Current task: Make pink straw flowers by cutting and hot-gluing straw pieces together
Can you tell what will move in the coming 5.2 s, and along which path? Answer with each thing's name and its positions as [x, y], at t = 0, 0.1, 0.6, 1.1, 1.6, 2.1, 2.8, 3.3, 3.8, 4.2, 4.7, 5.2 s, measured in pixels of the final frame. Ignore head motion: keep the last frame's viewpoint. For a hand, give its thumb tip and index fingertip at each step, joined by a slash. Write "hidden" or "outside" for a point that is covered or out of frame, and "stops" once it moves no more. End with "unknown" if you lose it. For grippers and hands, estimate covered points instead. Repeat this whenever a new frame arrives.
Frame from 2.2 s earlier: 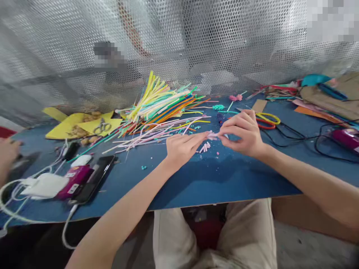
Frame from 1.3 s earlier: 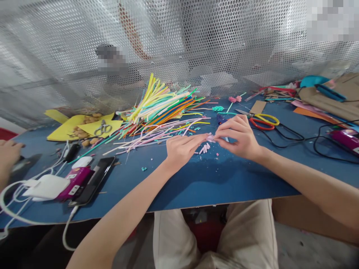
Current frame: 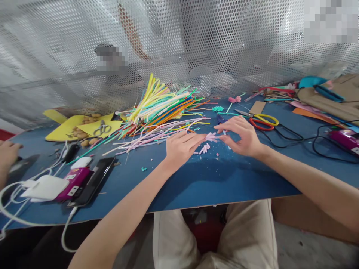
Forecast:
pink straw flower: [211, 137] [211, 137] [210, 137] [210, 137] [210, 137] [210, 137] [209, 134] [210, 135] [207, 132] [205, 133] [198, 130] [197, 131]
left hand: [202, 141]/[205, 137] [202, 140]/[206, 137] [200, 140]/[206, 134] [200, 140]/[206, 134] [201, 140]/[207, 134] [201, 141]/[207, 135] [202, 139]/[206, 134] [202, 139]/[206, 134] [200, 136]/[201, 133] [201, 138]/[204, 131] [193, 133]/[194, 129] [194, 134]/[195, 130]
right hand: [220, 138]/[215, 129] [220, 137]/[214, 129] [217, 137]/[217, 136] [216, 138]/[217, 138] [216, 137]/[216, 138] [216, 136]/[215, 137] [215, 137]/[216, 135] [217, 136]/[216, 135] [218, 132]/[216, 132] [217, 136]/[216, 132] [207, 127]/[204, 121] [207, 132]/[201, 128]

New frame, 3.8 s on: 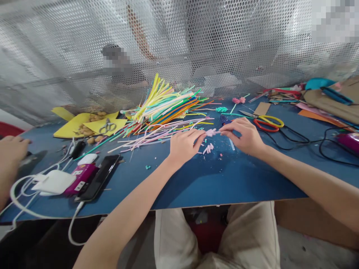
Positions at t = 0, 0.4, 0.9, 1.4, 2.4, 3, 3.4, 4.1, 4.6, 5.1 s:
pink straw flower: [211, 132] [209, 133] [202, 130] [201, 131] [203, 131] stops
left hand: [205, 136]/[205, 133] [205, 137]/[208, 131] [197, 133]/[198, 129] [198, 134]/[199, 130] [199, 134]/[199, 131] [201, 135]/[202, 132] stops
right hand: [223, 133]/[220, 132] [221, 136]/[221, 132] [212, 127]/[209, 121] [211, 132]/[205, 128] [209, 133]/[205, 130] [209, 136]/[208, 128] [211, 134]/[208, 131] [211, 132]/[208, 132] [214, 131]/[212, 130] [213, 135]/[208, 129]

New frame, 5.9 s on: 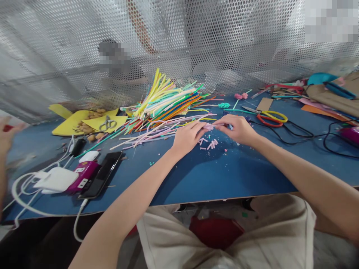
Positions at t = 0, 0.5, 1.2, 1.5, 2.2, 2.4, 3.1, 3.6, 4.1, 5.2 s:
dark blue hot glue gun: [236, 122] [236, 122] [236, 122] [236, 122] [254, 101] [264, 103] [238, 123] [238, 124] [237, 124] [248, 115]
left hand: [208, 131]/[207, 125] [208, 132]/[209, 128] [205, 130]/[208, 124] [203, 127]/[205, 124] [204, 129]/[204, 126] [204, 129]/[203, 127] [206, 130]/[205, 128] [207, 130]/[205, 128] [206, 130]/[205, 128] [199, 125]/[200, 124]

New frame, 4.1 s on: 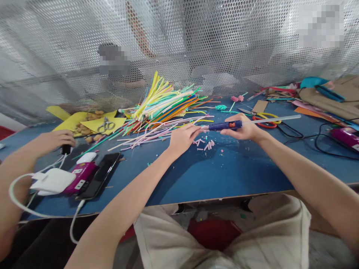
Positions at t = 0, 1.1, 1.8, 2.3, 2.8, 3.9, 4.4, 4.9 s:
dark blue hot glue gun: [228, 126] [243, 117] [246, 120] stops
short pink straw piece: hidden [211, 144] [208, 144] [210, 124] [209, 126] hidden hidden hidden
left hand: [203, 132]/[201, 129] [195, 126]/[197, 126] [195, 126]/[196, 124] [199, 128]/[200, 127] [201, 128]/[202, 128] [204, 129]/[203, 129] [203, 130]/[203, 128] [200, 128]/[202, 123]
right hand: [220, 133]/[234, 132] [249, 121]/[247, 112] [206, 148]/[207, 149] [216, 124]/[210, 121] [213, 129]/[207, 129] [212, 133]/[207, 130] [212, 132]/[211, 129] [216, 125]/[216, 122]

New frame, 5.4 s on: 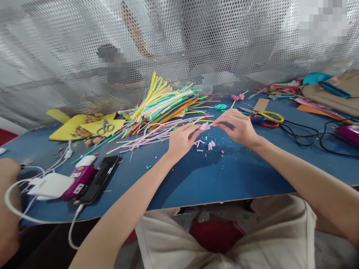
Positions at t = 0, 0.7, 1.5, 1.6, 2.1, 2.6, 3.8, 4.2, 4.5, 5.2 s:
pink straw flower: [205, 127] [206, 127] [206, 128] [206, 128] [204, 126] [203, 125] [201, 123] [198, 120] [194, 116] [192, 115]
scissors with red and yellow handles: [263, 117] [263, 117] [263, 117] [263, 117] [263, 117] [266, 117] hidden [244, 108] [225, 121] [221, 125]
left hand: [202, 131]/[202, 127] [204, 131]/[204, 130] [205, 131]/[205, 130] [205, 131]/[206, 130] [201, 129]/[202, 126] [200, 129]/[201, 123] [199, 127]/[200, 123] [193, 123]/[197, 123] [189, 121]/[192, 116] [187, 122]/[189, 116]
right hand: [217, 125]/[214, 126] [214, 128]/[211, 127] [212, 130]/[210, 129] [211, 130]/[211, 129] [241, 105]/[242, 102] [266, 116]/[267, 116] unknown

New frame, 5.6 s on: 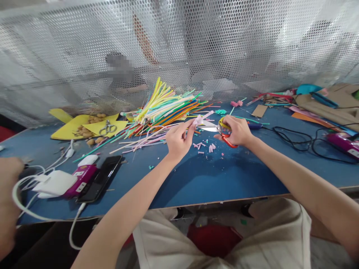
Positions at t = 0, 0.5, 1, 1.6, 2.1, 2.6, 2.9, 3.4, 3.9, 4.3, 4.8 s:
pink straw flower: [199, 120] [201, 122] [202, 122] [202, 121] [200, 121] [201, 125] [202, 127] [204, 129] [208, 130] stops
scissors with red and yellow handles: [221, 129] [221, 130] [222, 130] [222, 130] [226, 126] [256, 121] [267, 119] stops
left hand: [193, 126]/[195, 121] [195, 128]/[197, 122] [197, 129]/[198, 123] [196, 128]/[197, 123] [195, 126]/[196, 122] [196, 129]/[199, 126] [198, 130]/[200, 128] [200, 132]/[201, 134] [204, 134]/[204, 132] stops
right hand: [216, 136]/[227, 129] [216, 136]/[228, 130] [223, 132]/[227, 130] [221, 133]/[226, 130] [223, 128]/[232, 128] unknown

